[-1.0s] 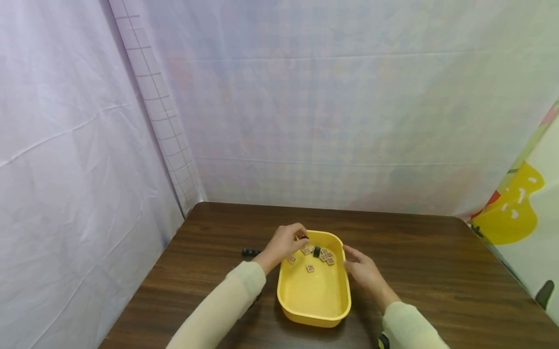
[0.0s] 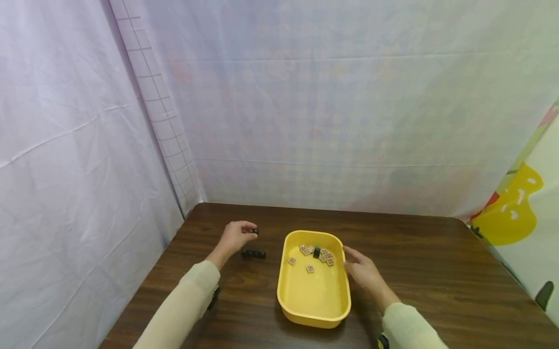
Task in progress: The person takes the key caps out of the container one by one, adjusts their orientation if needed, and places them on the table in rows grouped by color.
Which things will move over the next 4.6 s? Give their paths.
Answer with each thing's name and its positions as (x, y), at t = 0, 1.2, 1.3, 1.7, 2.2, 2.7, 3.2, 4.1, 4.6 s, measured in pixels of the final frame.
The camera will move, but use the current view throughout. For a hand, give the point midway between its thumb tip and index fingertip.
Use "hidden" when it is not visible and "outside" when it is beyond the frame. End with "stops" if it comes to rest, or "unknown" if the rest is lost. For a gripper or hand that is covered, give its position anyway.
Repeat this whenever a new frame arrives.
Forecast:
black keycap: (255, 231) (239, 251) stops
left hand: (265, 230) (248, 251) (249, 251) (251, 239) (286, 233) (315, 241) (322, 248) (323, 257) (323, 244)

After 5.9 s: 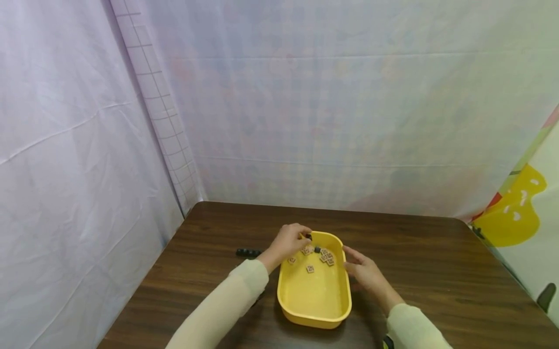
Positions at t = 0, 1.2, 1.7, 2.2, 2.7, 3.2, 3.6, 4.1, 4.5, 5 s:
black keycap: (308, 237) (249, 231) (231, 241) (231, 249) stops
left hand: (319, 234) (259, 231) (241, 240) (240, 248) (244, 249) (247, 236) (279, 230) (317, 239) (326, 245) (325, 249)

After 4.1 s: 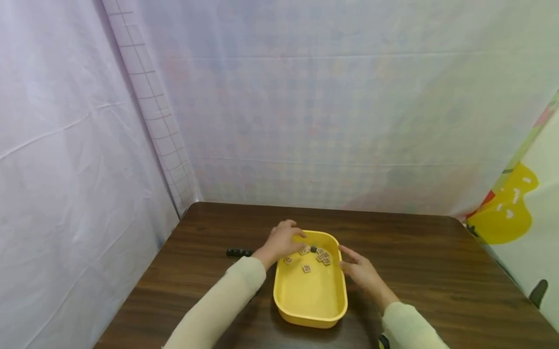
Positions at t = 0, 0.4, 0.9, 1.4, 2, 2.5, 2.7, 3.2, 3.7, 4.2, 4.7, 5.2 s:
black keycap: (314, 249) (314, 250) (314, 255) (313, 255) (311, 245) (308, 246) (307, 244) (306, 247) (305, 241) (300, 238) (279, 232) (252, 232)
left hand: (313, 239) (322, 244) (321, 249) (321, 254) (319, 244) (316, 244) (316, 243) (315, 245) (317, 241) (310, 237) (288, 231) (262, 232)

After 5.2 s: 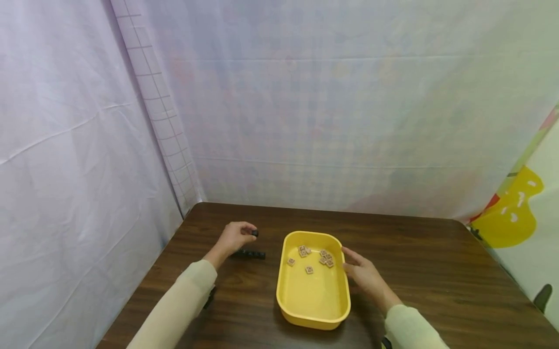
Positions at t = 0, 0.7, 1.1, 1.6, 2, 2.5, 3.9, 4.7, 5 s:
black keycap: (255, 233) (224, 246) (225, 250) stops
beige keycap: (309, 270) (309, 270) (309, 270) (309, 270) (309, 270) (309, 270) (310, 270) (312, 261) (313, 260)
left hand: (265, 232) (235, 246) (235, 251) (237, 249) (238, 235) (280, 229) (318, 268) (319, 259) (320, 258)

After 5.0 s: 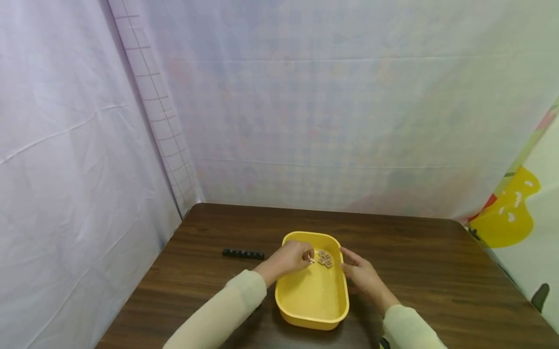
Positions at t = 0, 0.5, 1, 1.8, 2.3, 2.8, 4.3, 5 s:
beige keycap: (311, 260) (309, 253) (301, 249) (255, 266) (257, 274) (257, 273) hidden hidden
left hand: (318, 258) (317, 253) (310, 246) (266, 266) (267, 273) (267, 271) (299, 260) (296, 261)

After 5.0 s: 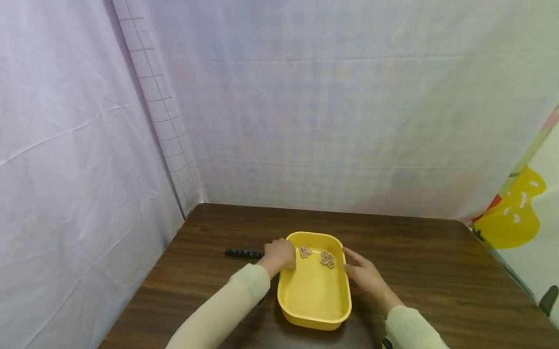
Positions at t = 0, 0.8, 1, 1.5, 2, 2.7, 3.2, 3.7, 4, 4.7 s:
beige keycap: (297, 255) (302, 246) (302, 247) (301, 245) (293, 245) (264, 250) (248, 266) (252, 271) stops
left hand: (299, 261) (312, 247) (314, 248) (311, 245) (304, 242) (275, 248) (258, 267) (262, 272) (262, 271) (288, 245)

